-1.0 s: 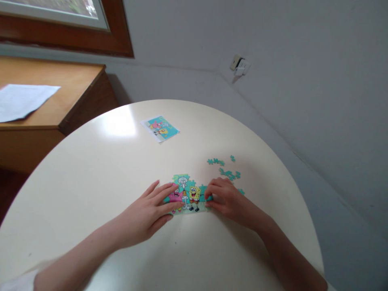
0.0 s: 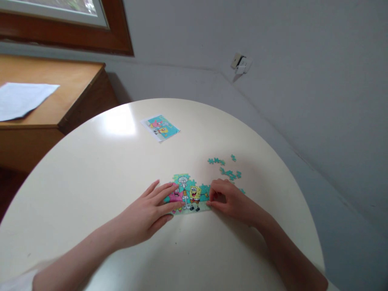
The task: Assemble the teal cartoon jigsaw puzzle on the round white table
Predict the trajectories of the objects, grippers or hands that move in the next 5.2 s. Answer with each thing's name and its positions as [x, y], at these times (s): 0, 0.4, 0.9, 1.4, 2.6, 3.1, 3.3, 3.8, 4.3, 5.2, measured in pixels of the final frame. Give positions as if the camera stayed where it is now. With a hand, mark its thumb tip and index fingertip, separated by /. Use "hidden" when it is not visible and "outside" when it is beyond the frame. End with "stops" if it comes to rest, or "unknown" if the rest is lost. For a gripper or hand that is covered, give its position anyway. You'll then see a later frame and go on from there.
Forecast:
pale green jigsaw piece: hidden hidden [225, 194] [225, 194] [220, 187] [220, 187] [220, 187] [219, 185] [218, 185] [210, 185]
right hand: [209, 202]/[214, 204] [217, 191]/[224, 193] [226, 190]/[229, 192] [224, 194]/[226, 195] [222, 186]/[216, 185] [222, 186]/[216, 184] [223, 185]/[215, 183] [221, 183]/[213, 181] [220, 183]/[214, 181] [212, 187]/[209, 184]

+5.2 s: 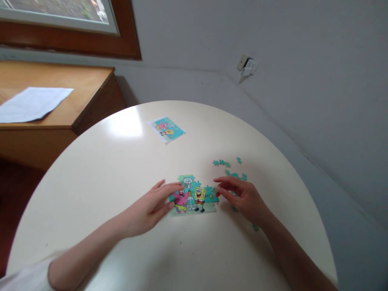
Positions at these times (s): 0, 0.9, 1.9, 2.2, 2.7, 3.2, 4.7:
pale green jigsaw piece: [216, 187] [180, 211] [168, 212] stops
left hand: [170, 203]/[185, 189] [178, 206]/[176, 215] [163, 211]/[160, 218] [163, 210]/[158, 218] [164, 208]/[158, 214] [165, 206]/[157, 213] [165, 189]/[160, 197]
right hand: [217, 189]/[214, 185] [184, 211]/[184, 214] [193, 208]/[186, 210] [192, 208]/[186, 210] [192, 209]/[186, 212] [191, 209]/[185, 212] [218, 188]/[212, 187]

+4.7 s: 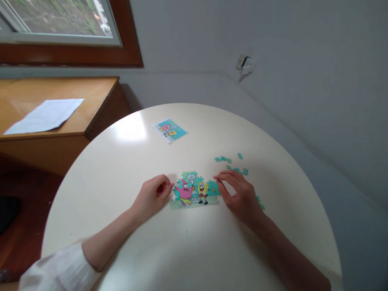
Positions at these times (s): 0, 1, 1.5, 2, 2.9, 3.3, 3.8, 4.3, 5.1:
teal and green jigsaw piece: [229, 168] [229, 168] [229, 168] [229, 168] [227, 173] [227, 174] [214, 170] [201, 161] [198, 163]
left hand: [171, 184]/[167, 192] [186, 207]/[198, 200] [181, 203]/[194, 199] [182, 204]/[195, 199] [186, 203]/[196, 199] [187, 204]/[196, 199] [194, 204]/[201, 192] [203, 203]/[205, 193] [203, 204]/[204, 186]
right hand: [220, 181]/[214, 181] [241, 175]/[236, 176] [232, 175]/[226, 168] [232, 174]/[227, 170] [230, 173]/[226, 172] [228, 174]/[227, 174] [213, 169]/[212, 167] [201, 158]/[202, 157] [200, 162]/[197, 160]

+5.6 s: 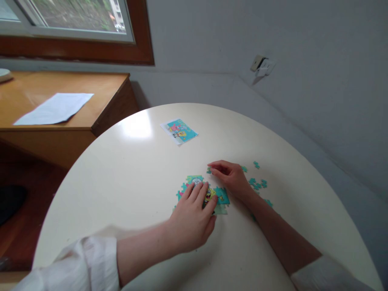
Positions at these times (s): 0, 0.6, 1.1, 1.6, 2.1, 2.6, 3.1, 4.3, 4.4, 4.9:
teal and green jigsaw piece: [244, 169] [244, 169] [244, 169] [244, 169] [244, 169] [243, 167] [209, 168] [210, 169] stops
right hand: [211, 169]/[207, 167] [209, 170]/[208, 171] [210, 170]/[208, 170] [210, 170]/[211, 172] [241, 163]/[244, 161] [242, 168]/[245, 167] [208, 166]/[212, 165] [210, 167]/[206, 167] [209, 168]/[206, 167] [207, 170]/[207, 171]

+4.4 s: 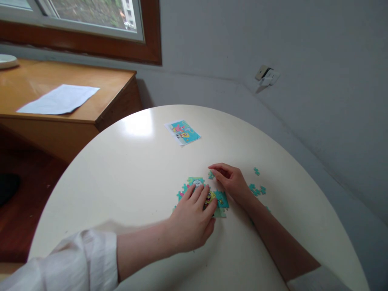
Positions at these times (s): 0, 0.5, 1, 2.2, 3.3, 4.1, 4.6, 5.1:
teal and green jigsaw piece: [212, 172] [210, 174] [208, 175] [209, 177] stops
right hand: [211, 170]/[208, 170] [209, 173]/[208, 173] [211, 173]/[207, 173] [210, 175]/[205, 175] [209, 175]/[204, 177] [207, 182]/[205, 181] [209, 184]/[204, 181] [206, 181]/[203, 178]

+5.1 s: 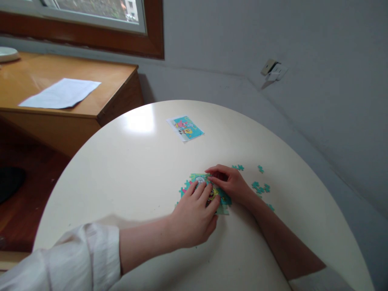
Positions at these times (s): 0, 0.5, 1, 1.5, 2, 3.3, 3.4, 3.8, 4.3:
teal and green jigsaw piece: [209, 175] [208, 175] [208, 174] [208, 174] [208, 174] [218, 169] stops
right hand: [209, 178]/[205, 175] [210, 174]/[206, 174] [212, 175]/[206, 172] [212, 176]/[206, 172] [212, 176]/[205, 172] [220, 165]/[218, 166] [220, 166]/[218, 167] [239, 159]/[237, 156] [234, 167]/[239, 161]

